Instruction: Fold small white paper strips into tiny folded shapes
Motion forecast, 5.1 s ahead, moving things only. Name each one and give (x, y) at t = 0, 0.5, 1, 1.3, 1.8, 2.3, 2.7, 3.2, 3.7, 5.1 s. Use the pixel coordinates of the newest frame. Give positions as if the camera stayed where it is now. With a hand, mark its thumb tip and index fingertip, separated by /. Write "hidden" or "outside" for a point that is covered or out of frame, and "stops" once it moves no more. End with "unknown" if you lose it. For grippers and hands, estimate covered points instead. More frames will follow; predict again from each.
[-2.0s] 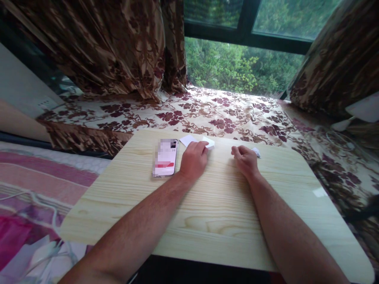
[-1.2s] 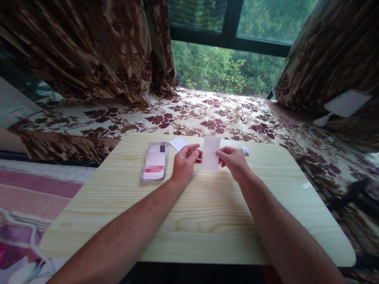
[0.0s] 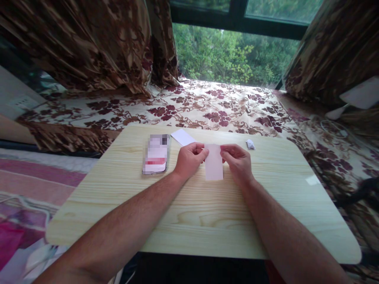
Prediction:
left hand: (210, 150)/(208, 149) (212, 151)/(209, 148) (210, 150)/(210, 148) (215, 158)/(214, 148) stops
right hand: (221, 151)/(220, 149) (216, 156)/(216, 156) (213, 158)/(216, 153) (217, 154)/(220, 148) (217, 155)/(220, 149) (217, 155)/(220, 149) (216, 155)/(219, 150) (217, 152)/(218, 154) stops

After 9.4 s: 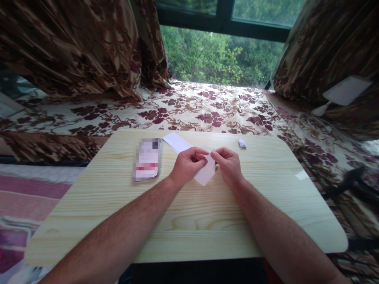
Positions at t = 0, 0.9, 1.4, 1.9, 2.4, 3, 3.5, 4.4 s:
left hand: (209, 161)/(208, 155) (209, 162)/(209, 155) (210, 162)/(209, 156) (210, 162)/(209, 155) (211, 162)/(211, 156) (208, 160)/(208, 154) (206, 158)/(205, 152) (204, 155)/(202, 150)

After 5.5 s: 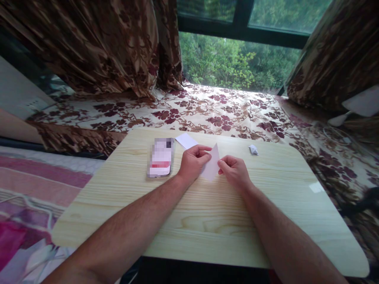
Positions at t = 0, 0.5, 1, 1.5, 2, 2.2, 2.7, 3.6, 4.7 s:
small white paper sheet: (211, 163) (210, 163) (211, 163) (211, 168) (209, 174) (208, 175) (209, 176) (208, 173) (208, 170)
right hand: (219, 161)/(219, 168) (218, 163)/(218, 169) (218, 163)/(219, 172) (216, 163)/(221, 175) (213, 169)/(222, 179) (213, 169)/(222, 179) (213, 169)/(222, 179) (213, 169)/(219, 180) (214, 167)/(218, 178)

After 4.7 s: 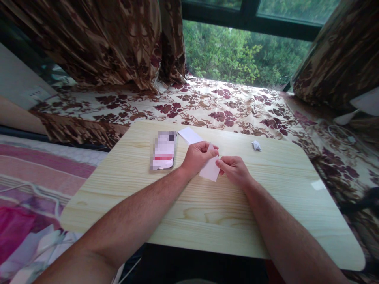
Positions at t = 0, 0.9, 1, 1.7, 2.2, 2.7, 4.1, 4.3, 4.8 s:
left hand: (220, 152)/(218, 151) (215, 146)/(215, 147) (215, 146)/(215, 147) (214, 145)/(215, 145) (216, 146)/(215, 146) (217, 149)/(214, 147) (217, 150)/(214, 149) stops

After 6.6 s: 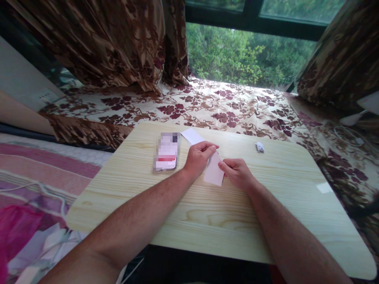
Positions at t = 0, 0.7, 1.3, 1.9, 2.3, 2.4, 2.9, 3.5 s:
small white paper sheet: (214, 167) (216, 168) (222, 160) (222, 160) (222, 160) (222, 160) (220, 162) (219, 163)
left hand: (217, 147)/(219, 148) (222, 153)/(220, 149) (225, 154)/(223, 145) (223, 155)/(223, 149) (223, 157)/(224, 150) (223, 157)/(225, 150) (221, 157)/(224, 150) (220, 157)/(224, 150)
right hand: (219, 164)/(229, 175) (221, 163)/(229, 172) (228, 154)/(228, 165) (229, 155)/(226, 156) (228, 155)/(225, 157) stops

